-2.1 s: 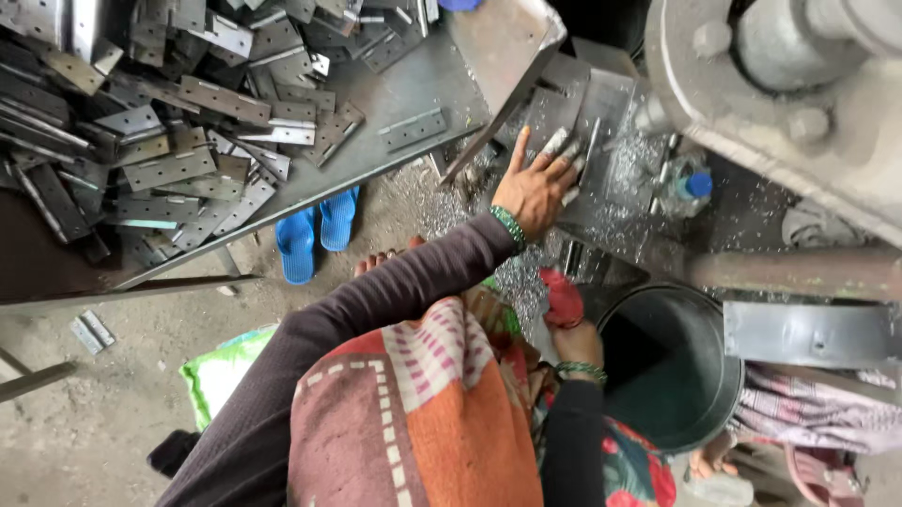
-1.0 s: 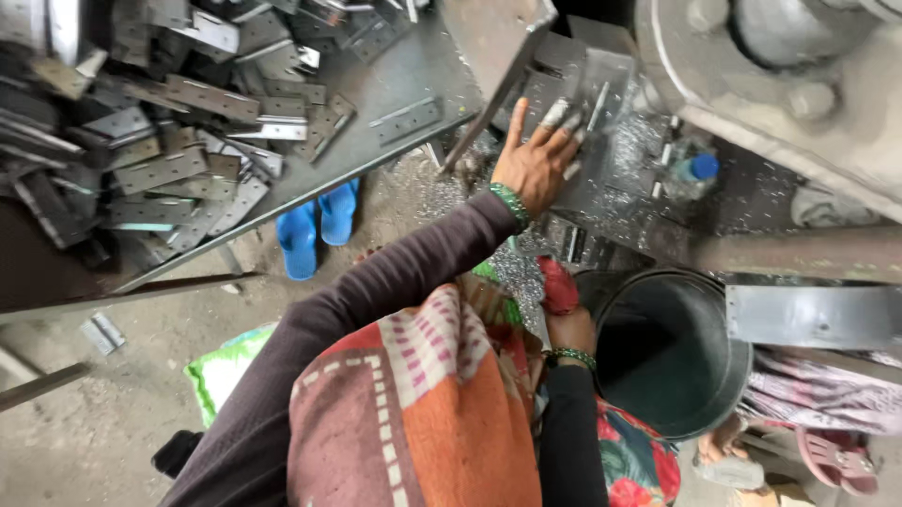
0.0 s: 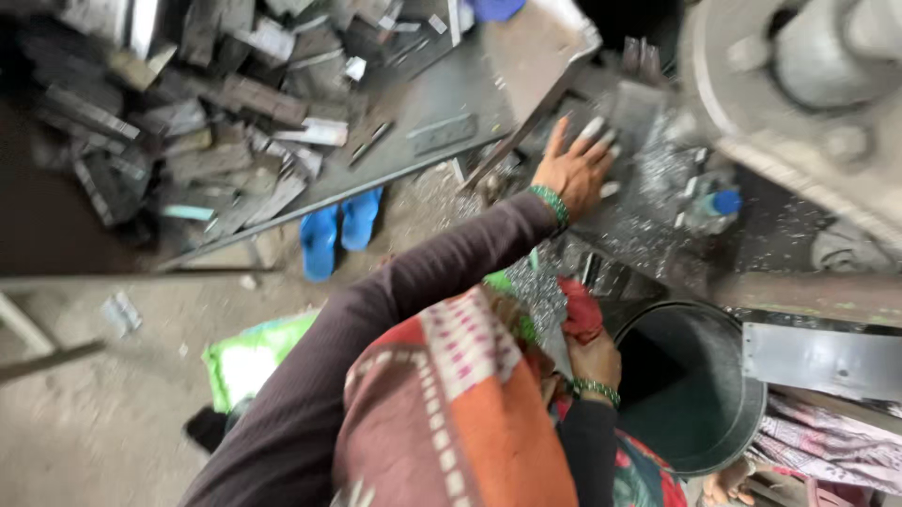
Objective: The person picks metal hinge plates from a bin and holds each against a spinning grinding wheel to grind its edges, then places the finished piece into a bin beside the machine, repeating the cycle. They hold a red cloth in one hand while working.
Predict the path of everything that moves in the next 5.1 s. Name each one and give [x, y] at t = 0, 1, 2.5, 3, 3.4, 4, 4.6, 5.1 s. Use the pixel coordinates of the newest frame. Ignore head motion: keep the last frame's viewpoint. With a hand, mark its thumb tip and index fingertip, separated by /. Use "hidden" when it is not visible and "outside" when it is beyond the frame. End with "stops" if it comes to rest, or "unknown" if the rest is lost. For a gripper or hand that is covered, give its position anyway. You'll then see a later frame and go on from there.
red cloth: [579, 308] [572, 314] [586, 323] [591, 324] [576, 323] [577, 322] [576, 323] [570, 323]
steel hinge plate: [365, 139] [387, 132] [615, 204] [612, 201] [614, 196] [619, 179] [622, 164] [625, 162]
left hand: [611, 187]/[613, 150] [374, 145]/[372, 117] [585, 236]/[601, 195] [591, 238]/[600, 191] [599, 229]/[601, 187] [599, 211]/[605, 178] [589, 196]/[603, 172] [588, 197]/[606, 165]

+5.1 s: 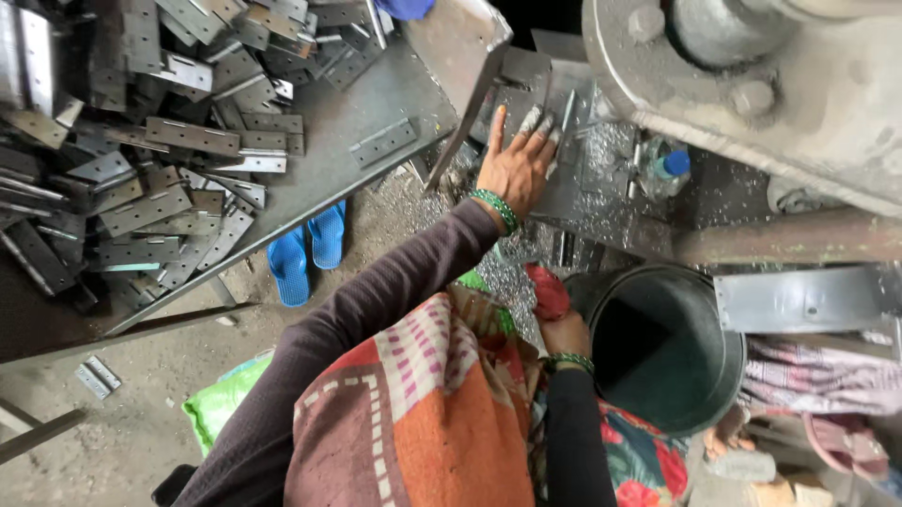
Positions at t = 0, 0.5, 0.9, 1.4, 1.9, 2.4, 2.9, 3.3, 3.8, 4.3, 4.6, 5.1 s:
steel hinge plate: [569, 121] [572, 105] [567, 153] [575, 190] [561, 185] [563, 159] [559, 159] [564, 150] [565, 136] [567, 124] [572, 107] [567, 58]
left hand: [540, 163]/[553, 127] [551, 149]/[558, 121] [562, 220]/[550, 158] [579, 210]/[573, 189] [547, 220]/[551, 170] [554, 192]/[548, 150] [536, 196]/[542, 163] [540, 186]/[547, 159] [541, 176]/[550, 142] [542, 172]/[551, 137] [553, 156]/[558, 124] [563, 162]/[560, 121]

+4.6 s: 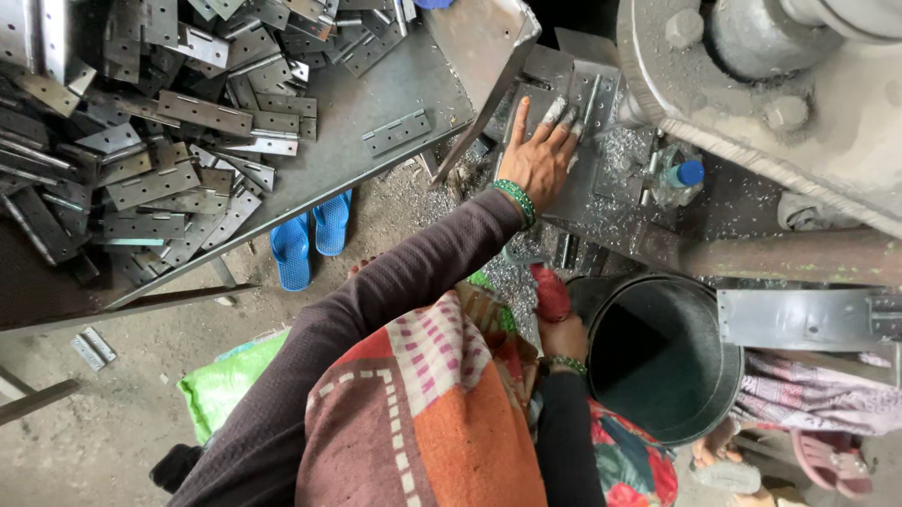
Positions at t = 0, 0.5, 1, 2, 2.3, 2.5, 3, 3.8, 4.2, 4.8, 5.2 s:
red cloth: [550, 293] [562, 289] [559, 286] [555, 290] [555, 290] [556, 291] [558, 294] [564, 296] [566, 294] [570, 295] [554, 296]
steel hinge plate: [592, 108] [591, 59] hidden hidden hidden hidden hidden hidden hidden hidden hidden
shiny steel hinge plate: [265, 144] [265, 144] [265, 144] [285, 133] [290, 122] [294, 125] [546, 149] [581, 169] [578, 157] [585, 138] [587, 128]
left hand: [570, 158]/[577, 125] [579, 164]/[578, 123] [325, 141]/[322, 105] [289, 143]/[294, 129] [287, 130]/[291, 125] [286, 137]/[291, 123] [557, 174]/[544, 127] [570, 213]/[569, 152] [561, 201]/[564, 153] [566, 164]/[573, 134] [556, 158]/[571, 131]
right hand: [542, 312]/[559, 315] [550, 314]/[569, 313] [545, 308]/[567, 305] [540, 312]/[563, 305] [541, 312]/[564, 304] [541, 312]/[562, 300] [545, 315]/[568, 309] [551, 316]/[571, 318] [553, 319]/[569, 319] [558, 325]/[574, 319] [540, 314]/[557, 317]

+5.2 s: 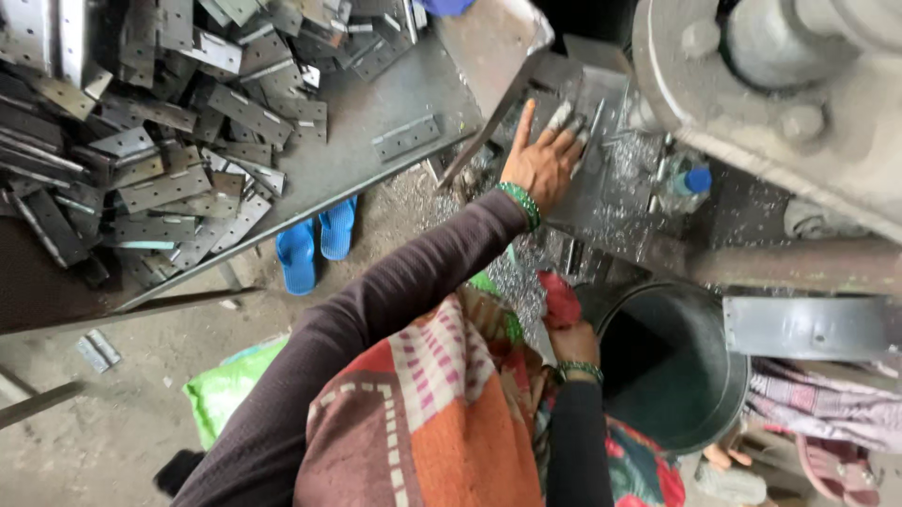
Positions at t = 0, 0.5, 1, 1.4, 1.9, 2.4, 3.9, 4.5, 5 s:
shiny steel hinge plate: [596, 132] [600, 116] [600, 108] [595, 145] [598, 209] [583, 178] [595, 128] [600, 112] [599, 58]
left hand: [565, 161]/[580, 135] [573, 144]/[590, 115] [577, 142]/[592, 109] [592, 199]/[579, 139] [590, 223]/[588, 206] [576, 215]/[568, 167] [573, 162]/[582, 127] [579, 157]/[586, 122] [591, 171]/[589, 125]
right hand: [545, 318]/[562, 320] [547, 316]/[565, 325] [541, 312]/[557, 318] [560, 322]/[580, 316] [545, 312]/[565, 318] [548, 318]/[565, 316] [545, 310]/[562, 317] [542, 310]/[560, 315] [550, 306]/[570, 305]

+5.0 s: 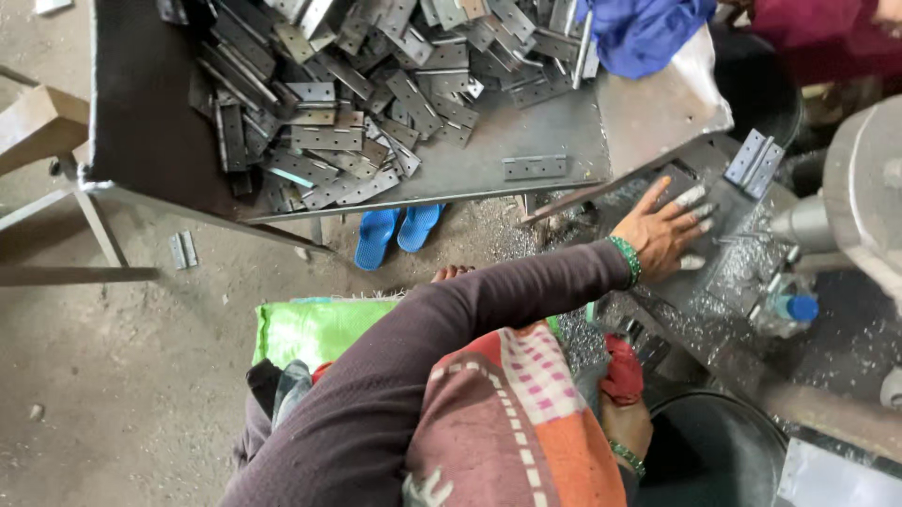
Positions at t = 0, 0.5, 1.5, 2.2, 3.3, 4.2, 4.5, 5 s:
steel hinge plate: [455, 111] [497, 131] [595, 179] [696, 275] [702, 256] [711, 246] [717, 239] [724, 223]
left hand: [704, 263]/[717, 220] [471, 138]/[504, 108] [582, 190]/[585, 176] [661, 300]/[684, 258] [676, 289]/[686, 253] [669, 272]/[692, 244] [671, 273]/[687, 247] [678, 256]/[699, 236]
right hand: [601, 377]/[619, 384] [595, 385]/[618, 389] [596, 386]/[619, 390] [598, 391]/[610, 394] [594, 387]/[603, 405] [608, 398]/[624, 411] [594, 385]/[607, 396] [589, 379]/[598, 394]

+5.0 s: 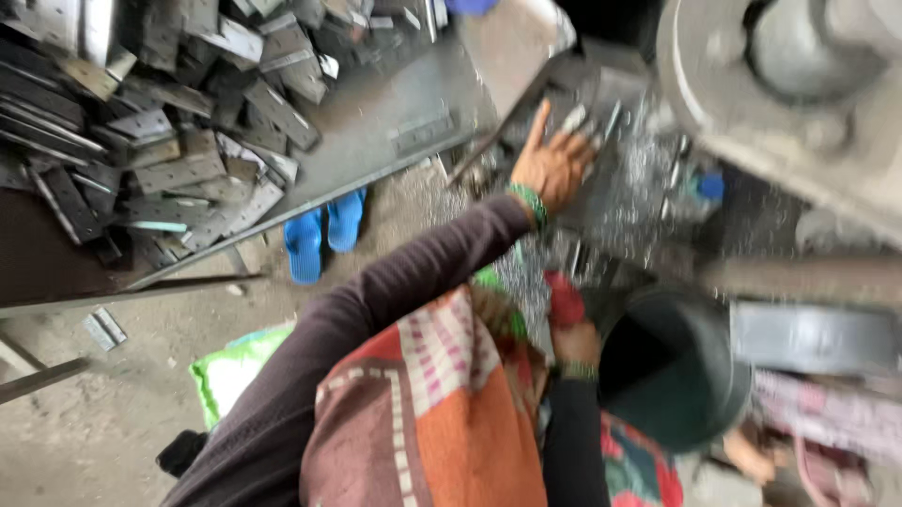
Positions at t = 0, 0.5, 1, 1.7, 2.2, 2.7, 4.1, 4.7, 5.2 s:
steel hinge plate: [610, 128] [609, 112] [600, 165] [590, 183] [588, 178] [589, 173] [600, 137] [608, 119] [615, 102]
left hand: [581, 172]/[596, 147] [588, 152]/[602, 121] [581, 231]/[584, 168] [593, 231]/[601, 192] [586, 219]/[577, 166] [569, 208]/[575, 169] [575, 176]/[588, 141] [583, 164]/[591, 132] [585, 174]/[592, 143]
right hand: [546, 311]/[559, 320] [550, 313]/[563, 325] [557, 321]/[577, 317] [551, 320]/[575, 325] [561, 326]/[580, 322] [559, 320]/[574, 322] [557, 322]/[571, 327] [553, 318]/[569, 326] [551, 320]/[569, 318]

